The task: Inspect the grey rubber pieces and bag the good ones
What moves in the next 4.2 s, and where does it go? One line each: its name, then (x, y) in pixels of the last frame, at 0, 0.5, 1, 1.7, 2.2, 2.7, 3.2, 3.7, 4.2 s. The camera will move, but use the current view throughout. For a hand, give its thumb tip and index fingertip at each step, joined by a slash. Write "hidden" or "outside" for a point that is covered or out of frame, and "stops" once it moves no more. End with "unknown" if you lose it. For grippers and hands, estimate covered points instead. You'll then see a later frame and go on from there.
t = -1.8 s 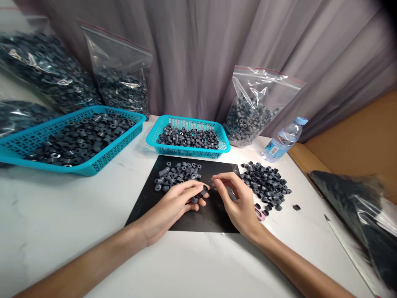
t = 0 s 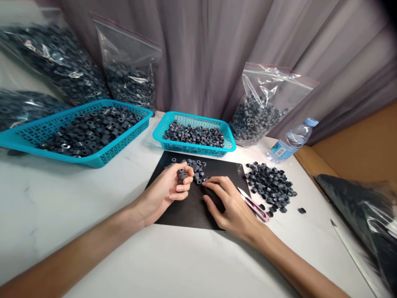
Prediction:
handful of grey rubber pieces: (181, 175) (185, 185) (189, 192) (196, 196) (193, 189) (192, 190) (192, 192) (197, 198) (198, 196)
left hand: (190, 165)/(191, 175) (199, 171)/(200, 179) (203, 179)/(206, 188) (208, 180)/(210, 195) (210, 179)/(211, 189) (209, 182)/(211, 187) (204, 177)/(207, 185) (206, 184)/(210, 192) (205, 184)/(212, 191)
right hand: (208, 199)/(201, 186) (211, 190)/(214, 189) (210, 190)/(211, 187) (213, 191)/(211, 186) (214, 191)/(213, 188) (214, 190)/(215, 185) (210, 188)/(206, 188) (217, 184)/(214, 188) (213, 187)/(208, 190)

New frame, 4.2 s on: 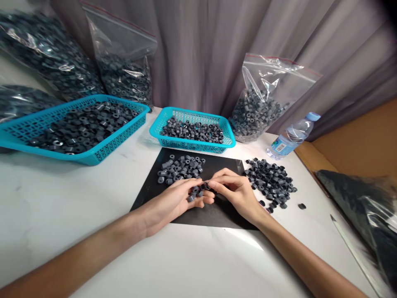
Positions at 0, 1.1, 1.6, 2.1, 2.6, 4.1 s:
handful of grey rubber pieces: (196, 193) (196, 193) (195, 188) (184, 173) (189, 182) (186, 173)
left hand: (203, 181)/(211, 188) (202, 185)/(210, 185) (203, 177)/(209, 181) (194, 164)/(196, 166) (199, 172)/(202, 175) (198, 164)/(202, 169)
right hand: (212, 184)/(207, 187) (213, 186)/(212, 182) (220, 178)/(209, 171) (205, 195)/(194, 184) (215, 183)/(214, 178) (211, 186)/(206, 185)

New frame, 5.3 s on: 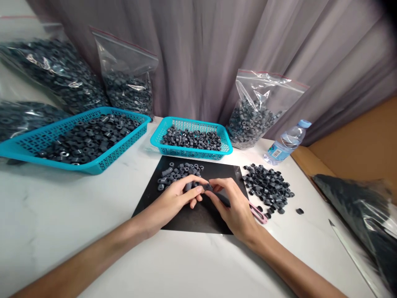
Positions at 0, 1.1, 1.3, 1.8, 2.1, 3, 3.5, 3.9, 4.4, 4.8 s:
handful of grey rubber pieces: (194, 186) (192, 200) (195, 201) (196, 202) (197, 200) (169, 171) (175, 181) (183, 189) (196, 202) (194, 201)
grey rubber ring: hidden hidden hidden hidden hidden hidden (187, 196) (205, 195) (206, 197) (208, 191)
left hand: (205, 185)/(208, 185) (204, 187)/(205, 195) (205, 185)/(205, 193) (209, 189)/(212, 192) (206, 186)/(210, 191) (179, 159)/(177, 162) (186, 168)/(182, 175) (194, 176)/(194, 186) (208, 188)/(209, 197) (205, 185)/(206, 193)
right hand: (210, 195)/(209, 185) (213, 196)/(207, 192) (212, 200)/(202, 193) (220, 192)/(214, 185) (220, 194)/(211, 186) (200, 209)/(190, 195) (198, 214)/(186, 200) (207, 202)/(207, 201) (209, 203)/(208, 200) (209, 200)/(211, 197)

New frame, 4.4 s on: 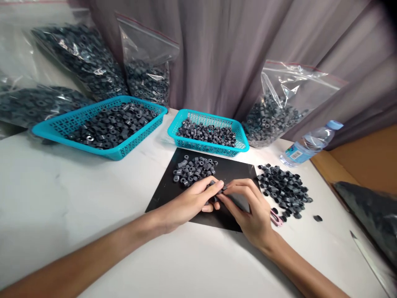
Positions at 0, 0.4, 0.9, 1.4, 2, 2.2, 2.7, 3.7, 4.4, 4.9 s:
handful of grey rubber pieces: (213, 194) (209, 192) (211, 189) (210, 184) (208, 185) (208, 186) (209, 187) (210, 189) stops
grey rubber ring: (222, 190) (225, 184) (226, 181) (226, 180) (228, 179) (229, 178) (225, 181) hidden hidden hidden
left hand: (226, 180)/(225, 190) (222, 178)/(222, 186) (218, 178)/(222, 181) (220, 174)/(225, 177) (220, 179)/(222, 178) (221, 181)/(223, 179) (221, 179)/(225, 180) (220, 174)/(221, 182) (220, 173)/(219, 189) (223, 175)/(218, 188)
right hand: (224, 196)/(225, 193) (225, 193)/(228, 190) (231, 189)/(230, 189) (232, 188)/(230, 188) (234, 186)/(231, 185) (234, 185)/(231, 184) (232, 186)/(233, 181) (232, 183)/(228, 174) (227, 193)/(224, 181) (227, 188)/(226, 177)

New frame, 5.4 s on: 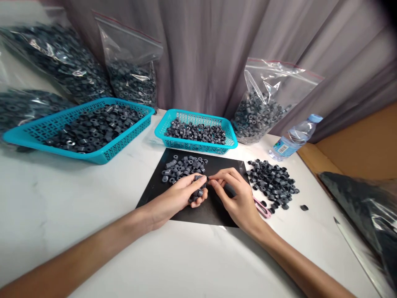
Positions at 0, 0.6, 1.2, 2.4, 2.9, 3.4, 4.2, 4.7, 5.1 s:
handful of grey rubber pieces: (197, 191) (197, 184) (185, 170) (199, 189) stops
left hand: (210, 176)/(210, 187) (206, 165)/(212, 182) (193, 160)/(195, 165) (205, 174)/(211, 185) (209, 175)/(211, 189) (209, 177)/(213, 188) (208, 177)/(210, 189) (209, 176)/(210, 188) (206, 171)/(210, 187)
right hand: (216, 182)/(209, 180) (218, 180)/(210, 176) (210, 187)/(200, 171) (215, 183)/(211, 179) (215, 185)/(211, 183) (220, 180)/(217, 179) (214, 184)/(211, 183) (215, 183)/(210, 181) (215, 183)/(212, 184)

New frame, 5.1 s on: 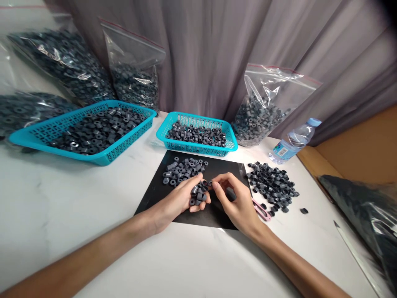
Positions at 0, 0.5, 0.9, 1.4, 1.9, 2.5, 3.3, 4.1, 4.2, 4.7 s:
left hand: (207, 174)/(210, 190) (208, 180)/(209, 189) (209, 180)/(210, 188) (206, 180)/(209, 187) (205, 178)/(210, 186) (206, 177)/(210, 184) (209, 178)/(211, 184) (211, 179)/(214, 186) (212, 179)/(215, 185) (211, 180)/(218, 181)
right hand: (215, 185)/(213, 186) (212, 190)/(208, 188) (212, 188)/(209, 186) (213, 188)/(206, 185) (214, 188)/(208, 184) (215, 188)/(210, 182) (216, 188)/(211, 178) (218, 187)/(213, 180) (219, 186)/(213, 179) (219, 185)/(216, 177)

